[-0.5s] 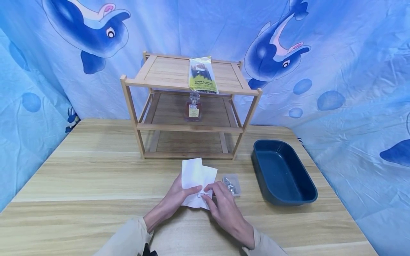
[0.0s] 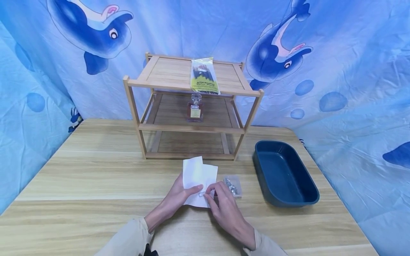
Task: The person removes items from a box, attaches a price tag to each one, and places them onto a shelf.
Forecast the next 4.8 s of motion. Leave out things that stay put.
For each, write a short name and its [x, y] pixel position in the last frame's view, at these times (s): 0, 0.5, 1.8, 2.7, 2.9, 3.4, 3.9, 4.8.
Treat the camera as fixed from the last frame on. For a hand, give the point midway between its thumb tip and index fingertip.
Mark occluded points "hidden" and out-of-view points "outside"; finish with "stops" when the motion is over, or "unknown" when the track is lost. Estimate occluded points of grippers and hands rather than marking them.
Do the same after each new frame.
white label backing sheet: [199, 182] [199, 182] [196, 183] [189, 183] [188, 183] [187, 184] [187, 184] [183, 182]
small price tag sticker: [202, 195] [203, 195] [203, 194] [206, 192] [206, 192] [208, 192] [209, 192] [212, 190]
left hand: [196, 178] [194, 178] [191, 179] [181, 180] [180, 180] [179, 181] [179, 179] [202, 186]
right hand: [201, 197] [203, 196] [204, 194] [207, 195] [208, 194] [209, 194] [210, 194] [214, 193]

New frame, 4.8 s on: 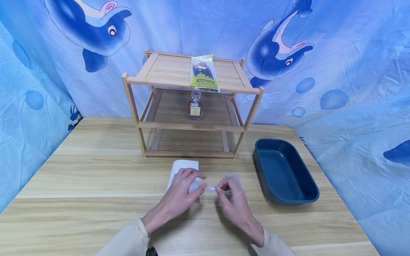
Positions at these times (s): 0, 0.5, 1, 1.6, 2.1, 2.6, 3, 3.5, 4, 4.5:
small price tag sticker: [212, 188] [213, 189] [217, 189] [223, 187] [228, 186] [231, 185] stops
left hand: [202, 184] [206, 190] [209, 192] [216, 189] [221, 188] [224, 187] stops
right hand: [213, 191] [214, 191] [218, 191] [225, 188] [230, 187] [233, 186] stops

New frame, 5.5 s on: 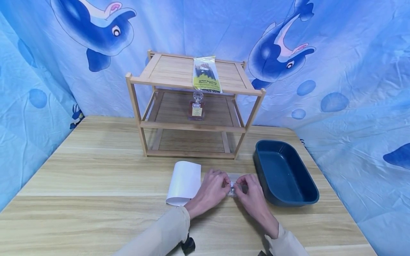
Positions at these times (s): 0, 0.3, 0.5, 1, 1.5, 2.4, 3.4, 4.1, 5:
small price tag sticker: [232, 184] [232, 184] [232, 184] [232, 184] [232, 184] [232, 184] [233, 183] [232, 182] [220, 177]
small clear plastic box of metal parts: [233, 186] [233, 186] [233, 186] [233, 186] [233, 186] [233, 185] [233, 185] [233, 182] [222, 177]
left hand: [226, 187] [226, 187] [225, 187] [225, 187] [226, 184] [227, 186] [228, 184] [228, 181] [215, 177]
right hand: [233, 186] [233, 187] [233, 187] [233, 187] [233, 186] [233, 185] [232, 185] [233, 183] [221, 180]

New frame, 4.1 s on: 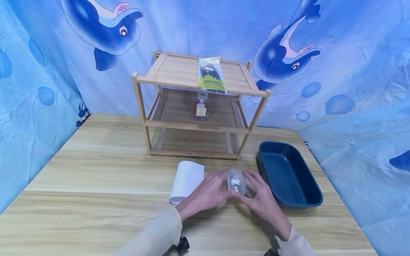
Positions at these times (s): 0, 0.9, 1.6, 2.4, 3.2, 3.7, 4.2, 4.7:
small price tag sticker: [235, 182] [224, 177] [223, 172] [226, 169] [226, 169] [225, 168] [222, 166] [220, 159]
small clear plastic box of metal parts: [236, 183] [225, 177] [225, 173] [228, 170] [227, 171] [226, 169] [223, 166] [222, 161]
left hand: [231, 182] [218, 177] [180, 146] [139, 123] [137, 116] [140, 117] stops
right hand: [236, 184] [224, 180] [224, 175] [227, 172] [226, 173] [226, 171] [223, 169] [221, 162]

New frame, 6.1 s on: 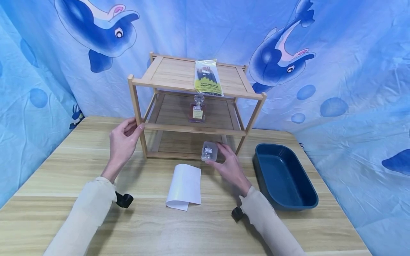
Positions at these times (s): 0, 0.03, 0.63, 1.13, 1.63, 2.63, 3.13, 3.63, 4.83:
small price tag sticker: [208, 150] [208, 150] [203, 147] [199, 144] [196, 143] [193, 141] stops
small clear plastic box of metal parts: [209, 151] [210, 151] [204, 148] [200, 146] [198, 145] [194, 142] stops
right hand: [208, 153] [208, 153] [203, 149] [199, 146] [196, 143] [191, 141] stops

